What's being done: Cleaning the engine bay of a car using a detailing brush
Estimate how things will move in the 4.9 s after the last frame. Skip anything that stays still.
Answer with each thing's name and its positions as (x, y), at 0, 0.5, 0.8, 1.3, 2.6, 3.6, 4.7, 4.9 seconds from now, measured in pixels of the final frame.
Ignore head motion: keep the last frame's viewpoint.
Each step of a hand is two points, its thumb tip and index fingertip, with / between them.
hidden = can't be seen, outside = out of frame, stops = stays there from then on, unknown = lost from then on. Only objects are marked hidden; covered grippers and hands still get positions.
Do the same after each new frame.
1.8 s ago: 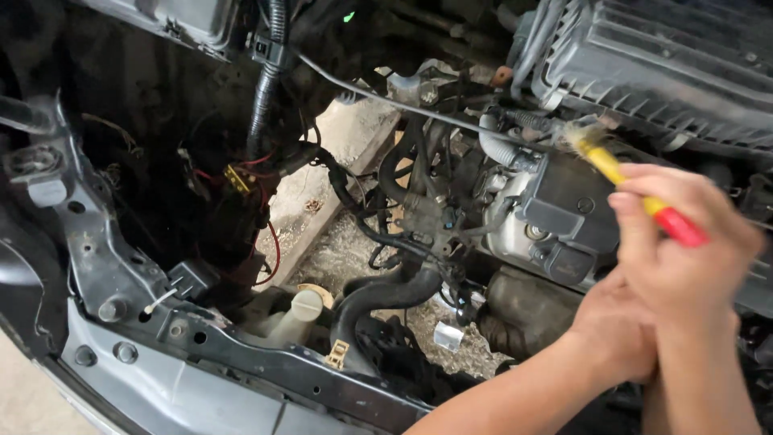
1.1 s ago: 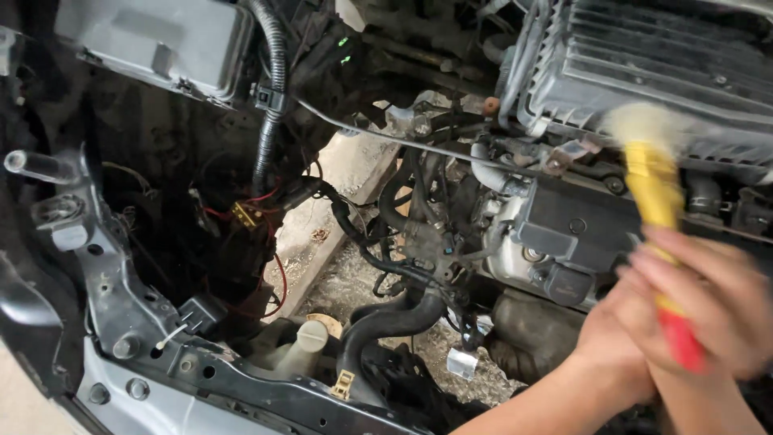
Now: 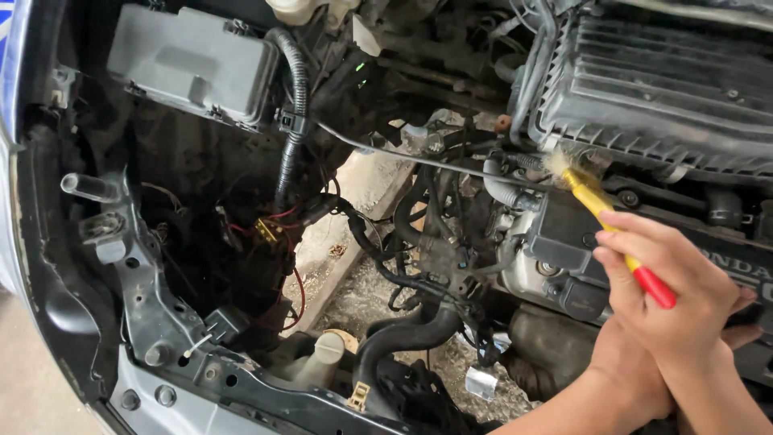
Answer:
yellow brush with red handle tip: (608, 225) (662, 226) (676, 237) (679, 230) outside (686, 408) (671, 362) (671, 399)
left hand: (647, 340)/(656, 332) (669, 322)/(675, 307) (669, 302)/(703, 273) (724, 388)/(745, 332) (659, 311)/(632, 233) (577, 216)/(590, 216) (572, 217)/(592, 222) (575, 218)/(596, 224)
right hand: (603, 245)/(606, 238) (672, 224)/(660, 225) (681, 237)/(667, 239) (668, 227)/(660, 230) outside (701, 416)/(684, 403) (639, 335)/(668, 356) (648, 365)/(659, 391)

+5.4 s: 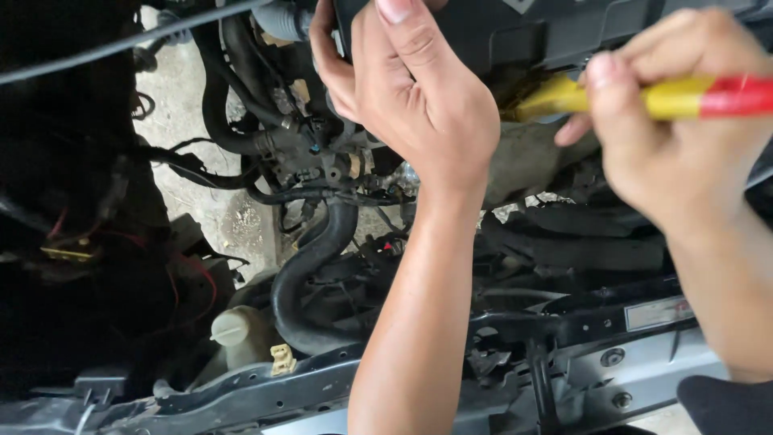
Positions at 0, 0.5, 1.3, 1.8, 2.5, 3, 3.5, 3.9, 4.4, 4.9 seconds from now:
yellow brush with red handle tip: (628, 99) (564, 167) (621, 187) (559, 183) (527, 193) (567, 166) (497, 184) (503, 199) (503, 208) (509, 189)
left hand: (388, 12)/(439, 35) (396, 4)/outside outside outside outside/(405, 12) (408, 1)/outside (409, 16)/outside outside outside/(423, 27) outside/(424, 15)
right hand: (604, 60)/(632, 78) (535, 158)/(542, 158) (590, 180)/(600, 177) (540, 189)/(553, 183) (541, 223)/(507, 191) (590, 216)/(563, 191) (506, 199)/(485, 199) (519, 216)/(499, 222) (534, 220)/(475, 225) (520, 199)/(498, 213)

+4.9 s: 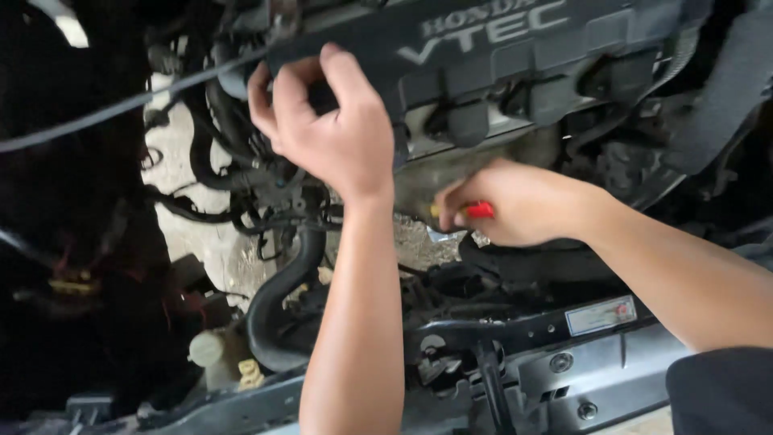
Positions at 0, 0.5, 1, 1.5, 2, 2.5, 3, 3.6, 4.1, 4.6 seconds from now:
yellow brush with red handle tip: (457, 211) (475, 186) (470, 184) (448, 215) (445, 240) (474, 217) (473, 229) (530, 179) (514, 185) (463, 231)
left hand: (326, 59)/(341, 76) (340, 54)/(346, 70) (347, 54)/(355, 65) (341, 53)/(346, 69) (342, 55)/(349, 70) (343, 55)/(350, 72) (343, 57)/(343, 73) (342, 60)/(346, 73) stops
right hand: (466, 220)/(449, 233) (486, 200)/(468, 205) (477, 202)/(456, 193) (462, 217)/(438, 229) (463, 249)/(438, 254) (491, 226)/(471, 221) (475, 244)/(471, 243) (534, 190)/(534, 203) (509, 183)/(512, 197) (453, 244)/(450, 242)

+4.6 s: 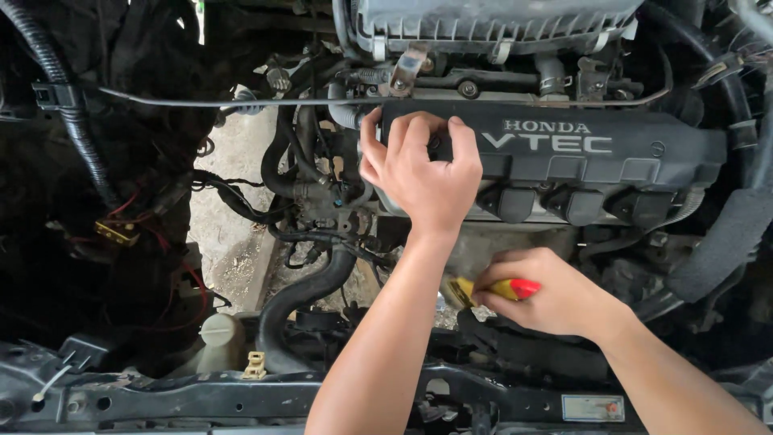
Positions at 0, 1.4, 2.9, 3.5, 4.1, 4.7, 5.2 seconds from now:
yellow brush with red handle tip: (489, 290) (479, 289) (498, 289) (498, 295) (495, 300) (503, 283) (491, 273)
right hand: (478, 299)/(475, 297) (467, 298)/(471, 293) (485, 301)/(469, 285) (488, 312)/(476, 307) (485, 314)/(478, 310) (489, 293)/(476, 280) (479, 283)/(478, 281)

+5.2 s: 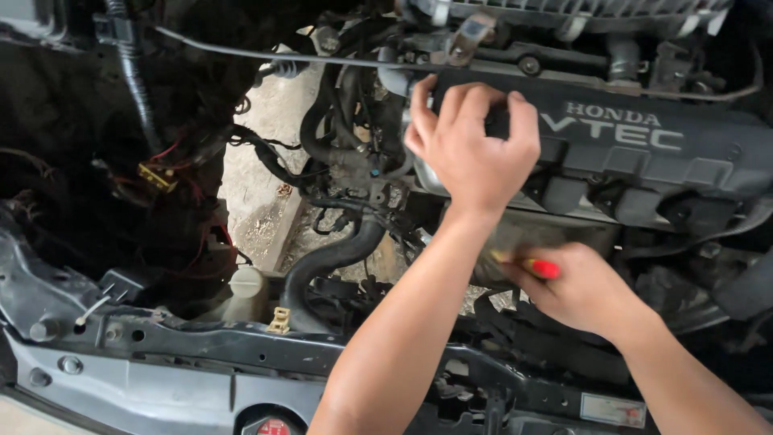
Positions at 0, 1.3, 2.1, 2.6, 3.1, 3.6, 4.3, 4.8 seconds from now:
yellow brush with red handle tip: (522, 263) (526, 260) (525, 254) (516, 279) (530, 251) (532, 266) (504, 273) (527, 284)
right hand: (508, 272)/(506, 270) (494, 288)/(509, 258) (510, 259)/(508, 262) (503, 294)/(519, 298) (515, 262)/(512, 248) (522, 267)/(533, 269) (493, 290)/(490, 270) (503, 301)/(498, 281)

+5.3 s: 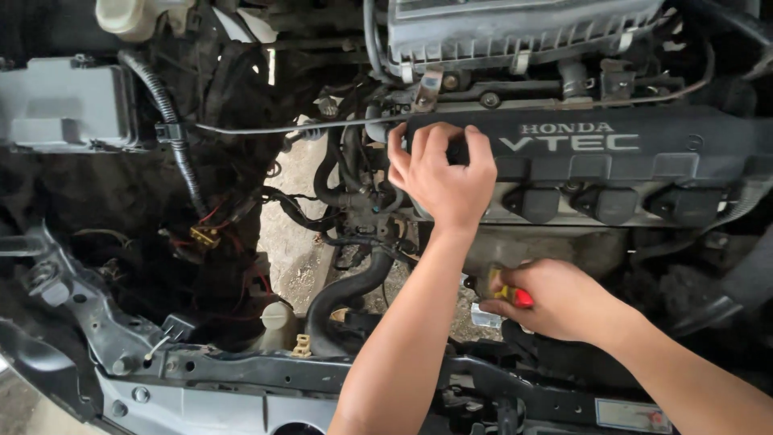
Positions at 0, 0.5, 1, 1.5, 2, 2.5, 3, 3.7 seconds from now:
yellow brush with red handle tip: (506, 291) (507, 284) (504, 280) (531, 279) (539, 257) (548, 276) (514, 272) (531, 254)
right hand: (485, 308)/(493, 295) (495, 300)/(503, 287) (493, 293)/(491, 276) (515, 277)/(535, 289) (521, 251)/(533, 264) (543, 269)/(566, 290) (499, 288)/(505, 276) (514, 259)/(521, 261)

